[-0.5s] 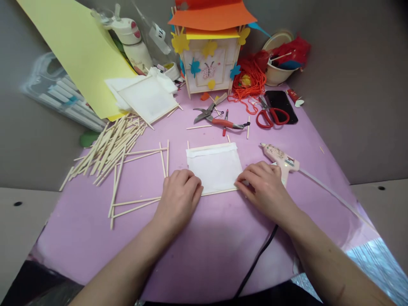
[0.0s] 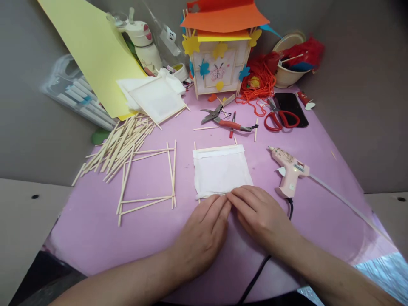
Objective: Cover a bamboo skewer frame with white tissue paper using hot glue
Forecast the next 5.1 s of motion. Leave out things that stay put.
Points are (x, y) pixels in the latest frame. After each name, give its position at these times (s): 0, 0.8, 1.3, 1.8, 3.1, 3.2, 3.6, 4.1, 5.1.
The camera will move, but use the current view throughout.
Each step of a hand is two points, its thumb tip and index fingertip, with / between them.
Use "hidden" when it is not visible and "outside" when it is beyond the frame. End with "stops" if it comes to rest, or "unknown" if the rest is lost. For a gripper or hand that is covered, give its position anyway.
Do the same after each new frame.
left hand: (222, 224)/(231, 204) (226, 212)/(225, 191) (228, 211)/(225, 190) (228, 213)/(225, 191) (201, 212)/(214, 191) (201, 212)/(213, 192) (208, 210)/(226, 189) (203, 209)/(219, 192) (225, 209)/(228, 207)
right hand: (237, 207)/(228, 198) (237, 201)/(225, 191) (236, 200)/(225, 191) (238, 200)/(225, 193) (255, 207)/(241, 193) (255, 209)/(241, 193) (244, 210)/(229, 197) (253, 209)/(240, 195) (287, 181)/(295, 191)

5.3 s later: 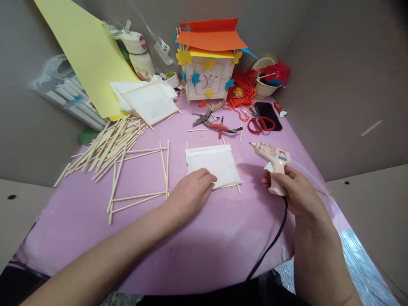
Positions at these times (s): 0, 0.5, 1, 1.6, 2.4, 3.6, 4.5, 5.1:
skewer frame covered with white tissue: (212, 167) (212, 167) (212, 167) (210, 166) (209, 167) (205, 167) (202, 167) (202, 168)
pink hot glue gun: (275, 156) (267, 154) (260, 161) (259, 173) (224, 174) (227, 170) (218, 178) (219, 179)
left hand: (212, 185)/(216, 186) (209, 184)/(210, 191) (209, 185)/(209, 191) (210, 196)/(215, 188) (221, 225)/(218, 198) (192, 193)/(197, 186) (186, 208)/(195, 204) (187, 207)/(194, 207)
right hand: (269, 174)/(268, 174) (253, 173)/(252, 176) (248, 176)/(253, 182) (248, 190)/(259, 200) (215, 187)/(231, 198) (219, 185)/(236, 193) (210, 191)/(227, 200) (210, 191)/(230, 201)

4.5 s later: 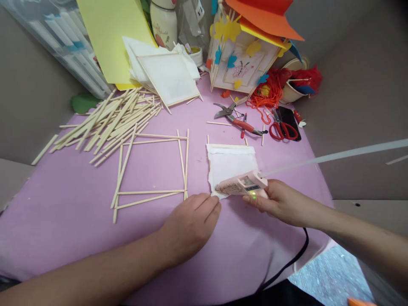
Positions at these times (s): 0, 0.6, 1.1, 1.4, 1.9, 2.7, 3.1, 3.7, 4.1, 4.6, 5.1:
pink hot glue gun: (245, 183) (245, 184) (251, 183) (254, 183) (259, 183) (269, 184) (274, 184) (279, 185) (284, 185) stops
right hand: (244, 198)/(259, 210) (243, 199)/(260, 211) (250, 198)/(268, 211) (252, 199)/(271, 212) (256, 197)/(279, 213) (264, 197)/(289, 215) (268, 198)/(294, 214) (273, 197)/(299, 214) (278, 195)/(305, 213) (279, 196)/(306, 210) (282, 197)/(312, 208)

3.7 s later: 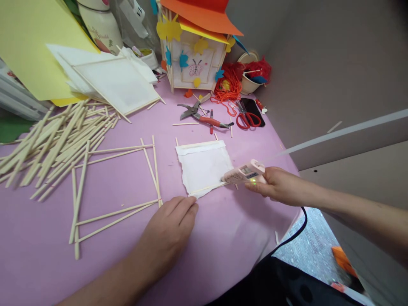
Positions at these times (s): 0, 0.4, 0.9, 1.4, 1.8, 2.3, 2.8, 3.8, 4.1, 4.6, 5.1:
pink hot glue gun: (246, 173) (251, 171) (252, 171) (254, 171) (255, 173) (271, 152) (263, 155) stops
left hand: (187, 217)/(199, 208) (187, 219)/(198, 208) (186, 219)/(197, 208) (186, 220)/(197, 209) (187, 220)/(197, 209) (193, 227)/(204, 216) (214, 225)/(215, 203) (224, 205)/(214, 186) (207, 203)/(215, 185) (202, 199)/(211, 188) (198, 195)/(208, 184)
right hand: (243, 185)/(268, 194) (248, 182)/(272, 192) (249, 182)/(274, 189) (252, 182)/(277, 186) (253, 184)/(272, 193) (266, 154)/(262, 163) (269, 162)/(268, 171) (227, 194)/(215, 186) (233, 193)/(219, 185) (234, 189)/(221, 184) (230, 189)/(219, 186)

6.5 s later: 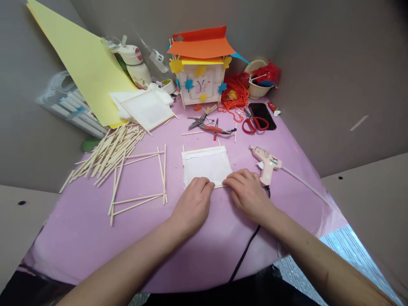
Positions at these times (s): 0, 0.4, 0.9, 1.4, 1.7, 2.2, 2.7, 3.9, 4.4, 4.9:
skewer frame covered with white tissue: (207, 167) (206, 166) (205, 170) (206, 170) (207, 169) (207, 169) (210, 153) (208, 172) stops
left hand: (205, 194)/(215, 187) (200, 196)/(210, 187) (194, 197)/(205, 188) (195, 197)/(206, 189) (186, 176)/(197, 165) (199, 154)/(202, 151) (187, 146)/(187, 138) (189, 177)/(193, 162) (195, 176)/(200, 163) (203, 182)/(209, 169)
right hand: (234, 188)/(223, 185) (222, 190)/(211, 188) (221, 193)/(207, 189) (221, 193)/(207, 189) (235, 178)/(223, 171) (246, 171)/(237, 169) (260, 157)/(251, 152) (227, 174)/(223, 164) (229, 169)/(218, 162) (219, 174)/(207, 171)

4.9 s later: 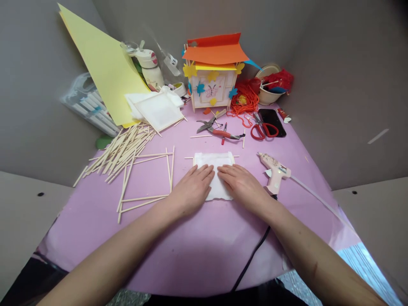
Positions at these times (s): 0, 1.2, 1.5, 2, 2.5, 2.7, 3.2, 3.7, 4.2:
left hand: (209, 186)/(216, 174) (214, 198)/(213, 200) (212, 201)/(210, 200) (211, 199)/(210, 202) (206, 201)/(211, 195) (207, 200)/(211, 193) (216, 193)/(218, 194) (142, 168)/(146, 164) (95, 163)/(101, 161)
right hand: (226, 180)/(214, 176) (226, 195)/(225, 198) (227, 198)/(227, 200) (227, 196)/(230, 200) (234, 195)/(231, 198) (234, 192)/(230, 195) (234, 190)/(231, 192) (237, 194)/(236, 190) (238, 194)/(237, 192)

